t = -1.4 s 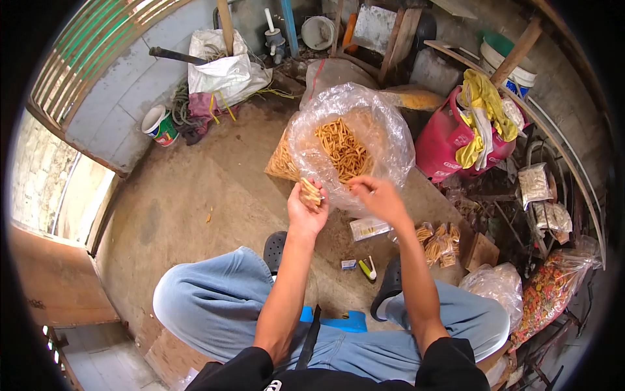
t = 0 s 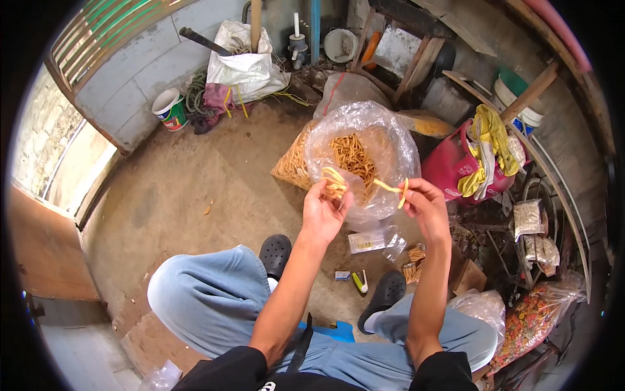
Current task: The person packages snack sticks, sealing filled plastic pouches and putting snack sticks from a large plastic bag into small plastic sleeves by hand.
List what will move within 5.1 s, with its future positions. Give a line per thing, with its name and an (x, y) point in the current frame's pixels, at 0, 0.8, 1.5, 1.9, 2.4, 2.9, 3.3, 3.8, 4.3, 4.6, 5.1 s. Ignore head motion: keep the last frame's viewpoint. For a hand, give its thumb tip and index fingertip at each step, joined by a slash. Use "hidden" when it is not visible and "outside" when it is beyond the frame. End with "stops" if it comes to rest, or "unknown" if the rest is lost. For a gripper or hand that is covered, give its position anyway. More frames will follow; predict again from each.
small clear plastic sleeve of snack sticks: (335, 183) (358, 187) (366, 188) (366, 191) (357, 192) (370, 201) (368, 199) (366, 200) (368, 201) (353, 193) (324, 184)
pair of yellow snack sticks: (396, 191) (384, 196) (387, 188) hidden hidden hidden hidden hidden hidden hidden hidden
left hand: (323, 181)/(334, 178) (343, 188)/(342, 176) (356, 191)/(355, 182) (364, 196)/(364, 184) (343, 180)/(353, 179) (357, 188)/(365, 185) (358, 189)/(366, 185) (353, 184)/(366, 182) (360, 193)/(362, 187) (357, 200)/(353, 184) (304, 171)/(322, 171)
right hand: (409, 190)/(403, 184) (391, 199)/(383, 191) (391, 198)/(390, 185) (391, 197)/(389, 188) (416, 192)/(417, 193) (403, 199)/(403, 192) (395, 199)/(395, 193) (386, 203)/(386, 191) (397, 197)/(395, 190) (399, 190)/(396, 184) (373, 183)/(369, 175)

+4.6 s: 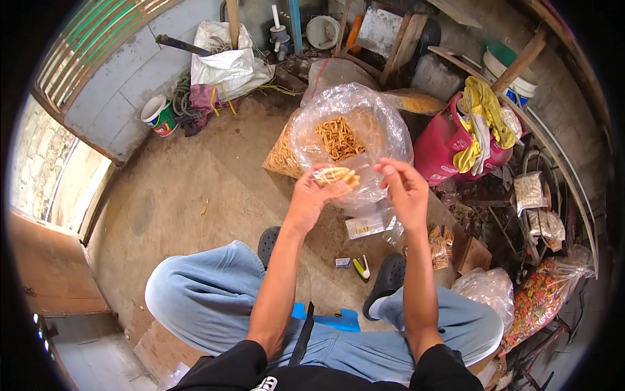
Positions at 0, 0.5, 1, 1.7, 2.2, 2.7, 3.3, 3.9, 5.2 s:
small clear plastic sleeve of snack sticks: (338, 177) (308, 171) (314, 170) (339, 177) (351, 190) (351, 187) (347, 182) (344, 182) (304, 169)
single yellow snack stick: hidden hidden hidden (386, 168) (355, 177) hidden hidden hidden hidden
left hand: (342, 184)/(337, 168) (287, 160)/(306, 158) (294, 160)/(306, 158) (315, 162)/(330, 160) (331, 171)/(345, 172) (345, 175)/(347, 169) (339, 170)/(339, 164) (341, 173)/(340, 164) (301, 166)/(304, 159)
right hand: (384, 169)/(380, 164) (364, 166)/(359, 158) (362, 161)/(361, 159) (408, 174)/(405, 166) (373, 186)/(371, 176) (372, 179)/(369, 172) (395, 176)/(368, 173) (384, 178)/(357, 173) (357, 175)/(353, 171)

